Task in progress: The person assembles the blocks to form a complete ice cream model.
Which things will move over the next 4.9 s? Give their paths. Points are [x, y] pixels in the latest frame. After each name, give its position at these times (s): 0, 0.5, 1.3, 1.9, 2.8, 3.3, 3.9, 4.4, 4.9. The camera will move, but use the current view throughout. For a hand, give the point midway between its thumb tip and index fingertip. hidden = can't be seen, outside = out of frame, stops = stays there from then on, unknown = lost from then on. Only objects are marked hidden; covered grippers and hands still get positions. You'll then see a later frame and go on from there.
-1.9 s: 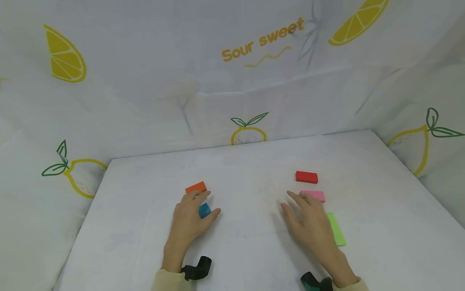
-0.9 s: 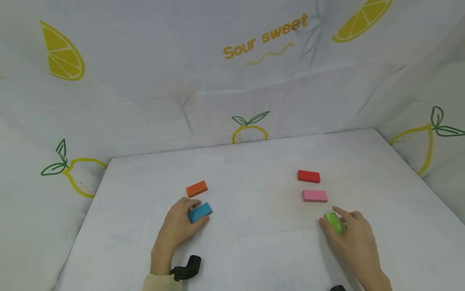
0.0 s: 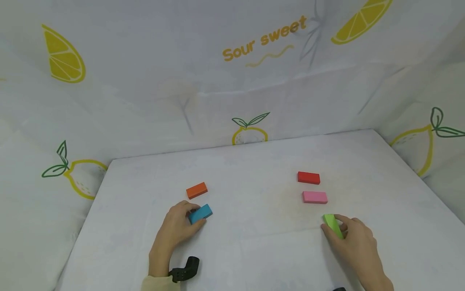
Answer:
blue rectangular block: [201, 213] [205, 213] [212, 212] [217, 211] [225, 210] [236, 211] [243, 210] [245, 211] [248, 211]
long lime green block: [334, 227] [327, 225] [307, 224] [297, 223] [282, 225] [276, 226] [266, 228] [261, 229] [260, 229]
left hand: [207, 217] [211, 217] [218, 214] [223, 214] [232, 213] [243, 213] [251, 213] [254, 212] [257, 211]
right hand: [336, 224] [329, 222] [307, 223] [298, 222] [283, 225] [276, 227] [268, 229] [264, 229] [263, 229]

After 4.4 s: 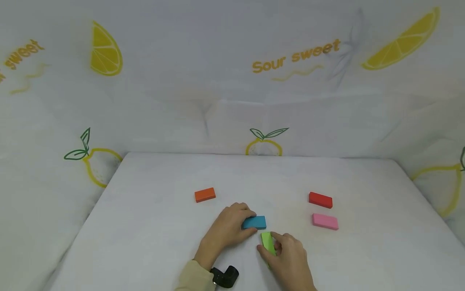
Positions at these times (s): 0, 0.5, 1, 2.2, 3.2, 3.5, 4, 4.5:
blue rectangular block: [254, 222] [257, 223] [258, 223] [261, 223] stops
right hand: [270, 244] [269, 244] [269, 243] [268, 243] [268, 243] [268, 242] [273, 240] [302, 228]

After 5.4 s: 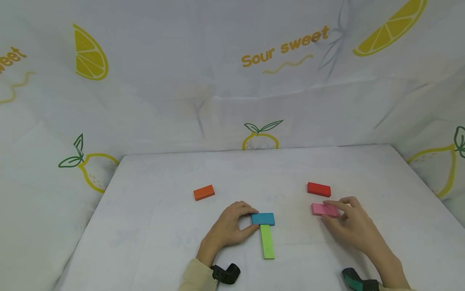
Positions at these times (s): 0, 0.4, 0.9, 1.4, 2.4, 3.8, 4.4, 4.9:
pink rectangular block: [324, 210] [324, 210] [325, 210] [325, 210] [315, 209] [292, 207] [285, 207] [281, 208]
right hand: [330, 214] [329, 214] [329, 214] [328, 213] [318, 213] [296, 211] [287, 211] [284, 211]

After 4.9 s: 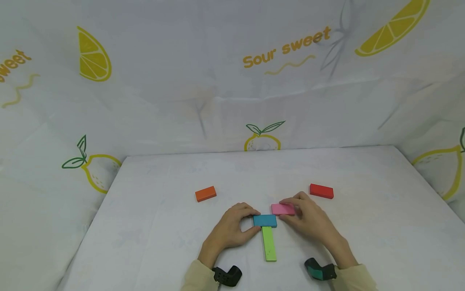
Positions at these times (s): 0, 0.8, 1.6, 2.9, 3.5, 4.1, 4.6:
pink rectangular block: [283, 209] [282, 209] [275, 209] [268, 209] [265, 209] stops
right hand: [286, 212] [296, 211] [289, 212] [282, 212] stops

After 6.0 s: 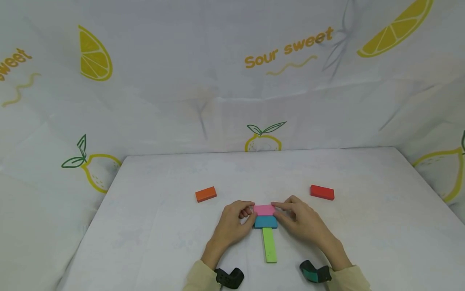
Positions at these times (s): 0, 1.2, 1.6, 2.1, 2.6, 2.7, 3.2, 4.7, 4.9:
red rectangular block: [322, 192] [322, 192] [322, 192] [323, 192] [323, 192] [323, 192] [317, 192] [296, 196] [293, 197]
right hand: [279, 211] [319, 197] [328, 195] [330, 195] [329, 195] [329, 195] [324, 195] [302, 198] [300, 199]

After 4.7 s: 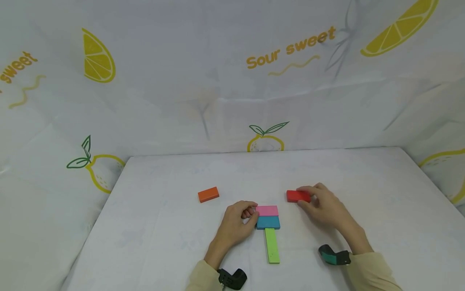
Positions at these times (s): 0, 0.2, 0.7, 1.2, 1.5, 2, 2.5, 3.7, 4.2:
red rectangular block: [299, 196] [296, 197] [291, 198] [286, 199] [283, 200] [279, 201] [278, 201] [271, 201] [268, 201]
right hand: [304, 199] [302, 199] [297, 201] [292, 202] [289, 203] [285, 203] [287, 202] [282, 203] [280, 202]

